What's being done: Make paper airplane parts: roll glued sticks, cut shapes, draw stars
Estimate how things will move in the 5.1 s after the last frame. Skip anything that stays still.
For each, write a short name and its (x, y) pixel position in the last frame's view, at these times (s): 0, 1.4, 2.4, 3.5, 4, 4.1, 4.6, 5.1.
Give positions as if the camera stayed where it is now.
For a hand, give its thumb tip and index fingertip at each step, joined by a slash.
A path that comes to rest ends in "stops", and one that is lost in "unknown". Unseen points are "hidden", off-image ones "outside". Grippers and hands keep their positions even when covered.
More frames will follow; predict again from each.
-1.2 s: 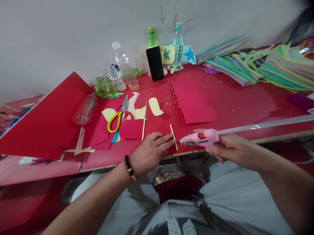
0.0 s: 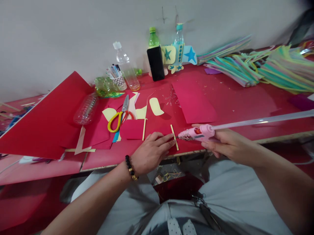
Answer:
pink hot glue gun: (199, 133) (206, 140) (235, 112) hidden (237, 113) stops
right hand: (201, 142)/(192, 136) (212, 148)/(203, 146) (228, 124)/(230, 122) unknown

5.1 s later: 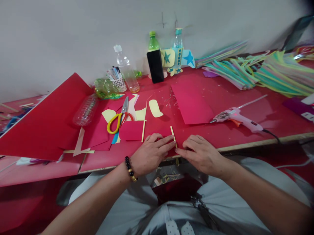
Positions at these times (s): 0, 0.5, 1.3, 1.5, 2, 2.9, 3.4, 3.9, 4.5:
red paper flag on a wooden stick: (165, 133) (166, 132) (166, 131) (166, 131) (166, 132) (165, 132) (165, 131) (164, 136) (163, 146)
left hand: (168, 152)/(177, 145) (168, 150)/(176, 144) (169, 146)/(176, 139) (169, 145)/(176, 139) (169, 145)/(177, 139) (170, 145)/(177, 139) (169, 146)/(177, 139) (166, 164)/(169, 147) (149, 148)/(153, 146)
right hand: (185, 155)/(176, 151) (184, 155)/(176, 152) (184, 157)/(175, 151) (184, 157)/(175, 151) (185, 157)/(176, 150) (186, 156)/(175, 151) (188, 155)/(176, 150) (193, 151)/(183, 146) (193, 148)/(186, 140)

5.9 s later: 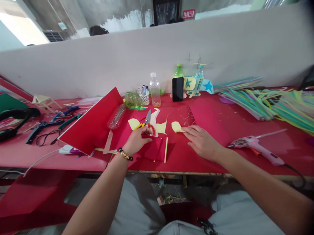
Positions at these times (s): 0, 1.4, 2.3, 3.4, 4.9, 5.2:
red paper flag on a wooden stick: (156, 149) (179, 119) stops
oblong yellow paper cutout: (177, 127) (199, 137) (190, 134) stops
half-round yellow paper cutout: (133, 123) (133, 123) (134, 123) (133, 122) (174, 140) (172, 139)
left hand: (152, 139)/(152, 135) (176, 109)/(174, 108) (133, 120)/(130, 115) (131, 121)/(130, 120) (176, 141)/(173, 139) (172, 138)/(170, 142)
right hand: (189, 141)/(181, 133) (211, 157)/(205, 148) (198, 152)/(193, 148) (194, 145)/(189, 142) (183, 147)/(190, 156) (183, 145)/(189, 153)

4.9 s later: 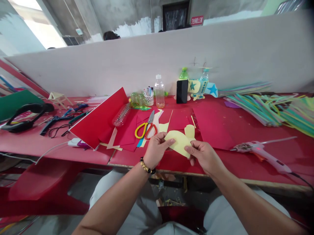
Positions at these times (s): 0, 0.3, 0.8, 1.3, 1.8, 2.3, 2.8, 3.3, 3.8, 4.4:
half-round yellow paper cutout: (175, 139) (173, 138) (123, 120) (135, 131) stops
half-round yellow paper cutout: (182, 145) (183, 146) (178, 147) (175, 149) (176, 151) (176, 151) (179, 150) (152, 152) (133, 118) (133, 118)
yellow paper sheet with scalloped edge: (163, 127) (163, 127) (163, 127) (164, 128) (167, 111) (182, 133) (211, 138) (198, 145) (190, 147) (178, 153)
left hand: (176, 140)/(174, 138) (173, 137)/(171, 141) (121, 119)/(120, 124) (164, 129)/(163, 124) (166, 107)/(160, 108) (183, 122)/(176, 125) (186, 171)/(184, 151) (151, 157)/(155, 154) (163, 141)/(164, 130) (178, 152)/(179, 151)
right hand: (184, 146)/(190, 156) (183, 144)/(189, 153) (183, 150)/(188, 154) (182, 152)/(181, 141) (184, 147)/(183, 136) (184, 148)/(181, 138) (211, 134)/(209, 131) (199, 141)/(196, 140) (192, 143)/(188, 140) (184, 152)/(182, 154)

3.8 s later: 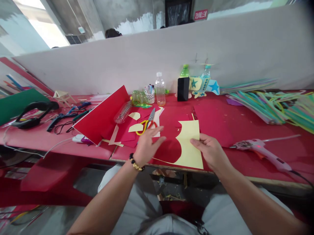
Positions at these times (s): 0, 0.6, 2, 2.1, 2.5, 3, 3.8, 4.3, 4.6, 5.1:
half-round yellow paper cutout: (135, 128) (135, 128) hidden hidden (167, 121) (155, 127) stops
yellow paper sheet with scalloped edge: (189, 144) (175, 148) (127, 122) (128, 122) (134, 123) (134, 120) (162, 127) stops
scissors with yellow and red handles: (148, 123) (148, 123) (150, 121) (150, 120) (163, 119) (172, 110) (190, 170) (188, 170) stops
left hand: (163, 138)/(163, 127) (177, 148)/(177, 147) (136, 127)/(136, 125) (135, 127)/(136, 126) (140, 127)/(140, 130) (147, 127)/(145, 127) (170, 136)/(168, 133) stops
right hand: (191, 140)/(187, 137) (182, 148)/(180, 150) (144, 128)/(146, 125) (146, 127)/(148, 124) (165, 121)/(167, 119) (166, 116)/(170, 117) (203, 196)/(186, 176) unknown

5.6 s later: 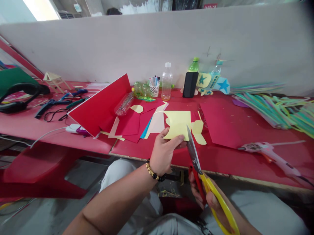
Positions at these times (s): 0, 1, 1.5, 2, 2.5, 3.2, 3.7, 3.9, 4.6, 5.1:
yellow paper sheet with scalloped edge: (179, 125) (179, 124) (180, 124) (178, 126) (178, 125) (178, 126) (177, 126) (179, 128) (180, 130) (185, 136)
scissors with yellow and red handles: (199, 172) (201, 173) (201, 174) (202, 174) (203, 174) (202, 173) (202, 173) (202, 173) (203, 174) (205, 174)
left hand: (185, 135)/(179, 130) (183, 136)/(175, 130) (182, 137)/(173, 129) (181, 135)/(180, 132) (182, 136)/(182, 133) (185, 138)/(187, 137) (187, 140)/(188, 139) (189, 142)/(190, 142) (192, 145)/(192, 144) (193, 151)/(193, 151)
right hand: (214, 198)/(191, 175) (216, 199)/(195, 185) (217, 201)/(197, 189) (216, 198)/(199, 190) (221, 196)/(198, 188) (221, 199)/(196, 183) (214, 196)/(195, 185) (214, 195)/(194, 182) (217, 197)/(195, 183) (220, 200)/(197, 188)

